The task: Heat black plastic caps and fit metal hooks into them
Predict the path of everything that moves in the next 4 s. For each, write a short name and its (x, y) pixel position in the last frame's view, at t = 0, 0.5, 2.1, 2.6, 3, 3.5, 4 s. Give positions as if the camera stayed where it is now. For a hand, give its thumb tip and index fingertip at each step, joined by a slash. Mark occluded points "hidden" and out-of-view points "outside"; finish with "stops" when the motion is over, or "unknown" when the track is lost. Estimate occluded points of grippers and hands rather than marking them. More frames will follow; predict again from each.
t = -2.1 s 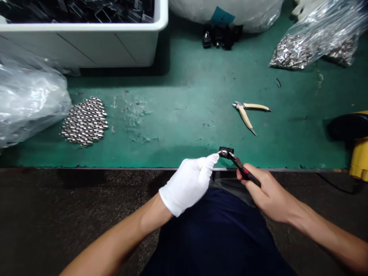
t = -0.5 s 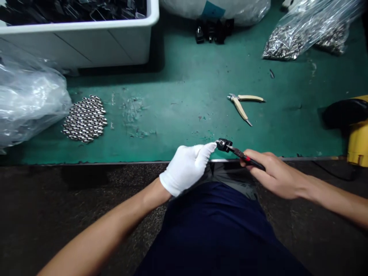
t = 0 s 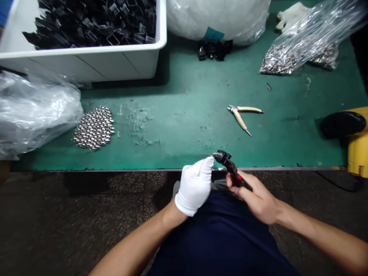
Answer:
red and black pliers: (236, 176) (229, 175) (244, 162) (172, 95) outside (163, 84) (199, 125)
black plastic cap: (223, 157) (218, 157) (225, 150) hidden hidden hidden hidden
bent metal hook tool: (213, 156) (208, 155) (206, 151) (173, 151) (142, 153) (104, 156) hidden
small metal insert: (219, 156) (214, 155) (213, 153) (178, 151) (147, 152) (109, 154) hidden
left hand: (210, 161)/(215, 170) (204, 162)/(208, 179) (203, 151)/(195, 175) (166, 151)/(171, 177) unknown
right hand: (235, 186)/(231, 189) (225, 185)/(222, 188) (250, 171)/(243, 169) unknown

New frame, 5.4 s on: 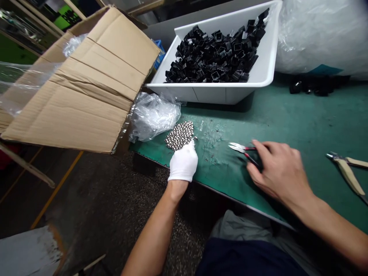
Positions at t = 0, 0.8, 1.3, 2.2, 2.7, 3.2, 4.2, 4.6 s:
red and black pliers: (246, 152) (207, 139) (208, 140) (201, 139) (251, 133) (359, 81) (359, 82) (345, 96)
bent metal hook tool: (193, 139) (194, 139) (194, 140) (194, 147) (190, 144) stops
left hand: (192, 146)/(191, 147) (192, 148)/(191, 143) (192, 148)/(190, 143) (191, 153)/(191, 160) (191, 152)/(189, 160) (190, 151)/(188, 157) (188, 151)/(187, 158) (189, 150)/(188, 154)
right hand: (251, 160)/(253, 143) (214, 146)/(215, 133) (214, 145)/(217, 133) (207, 144)/(210, 136) (260, 140)/(262, 126) (354, 91)/outside (362, 89)/outside (344, 102)/(349, 101)

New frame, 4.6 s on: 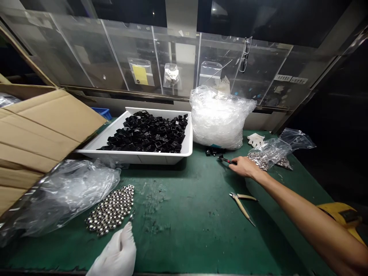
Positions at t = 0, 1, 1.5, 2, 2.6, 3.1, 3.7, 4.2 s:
red and black pliers: (229, 162) (233, 237) (233, 240) (230, 249) (229, 259) (229, 254) stops
black plastic cap: (221, 158) (219, 218) (221, 216) (216, 224) (211, 229) stops
bent metal hook tool: (131, 218) (199, 221) (203, 215) (205, 210) (205, 214) stops
left hand: (130, 229)/(127, 235) (196, 237)/(202, 245) (199, 224)/(195, 219) (214, 236)/(214, 222) (206, 233)/(204, 225) (209, 233)/(208, 221) (209, 231)/(205, 226) (212, 232)/(206, 226)
right hand: (229, 165)/(231, 164) (241, 253)/(231, 246) (238, 245)/(224, 251) (234, 252)/(222, 258) (230, 264)/(218, 267) (233, 257)/(222, 266) (236, 259)/(223, 269) (236, 258)/(224, 268)

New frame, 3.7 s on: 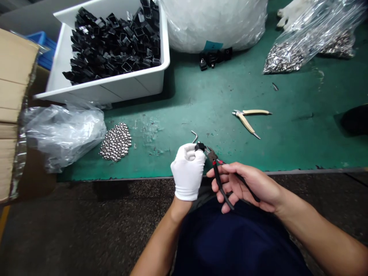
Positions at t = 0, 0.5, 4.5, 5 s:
red and black pliers: (217, 164) (217, 164) (179, 150) (179, 150)
black plastic cap: (201, 147) (201, 147) (171, 138) (171, 137)
bent metal hook tool: (195, 136) (195, 136) (186, 148) (186, 148)
left hand: (199, 150)/(195, 146) (201, 150)/(195, 146) (169, 151)/(191, 159) (169, 151)/(191, 159)

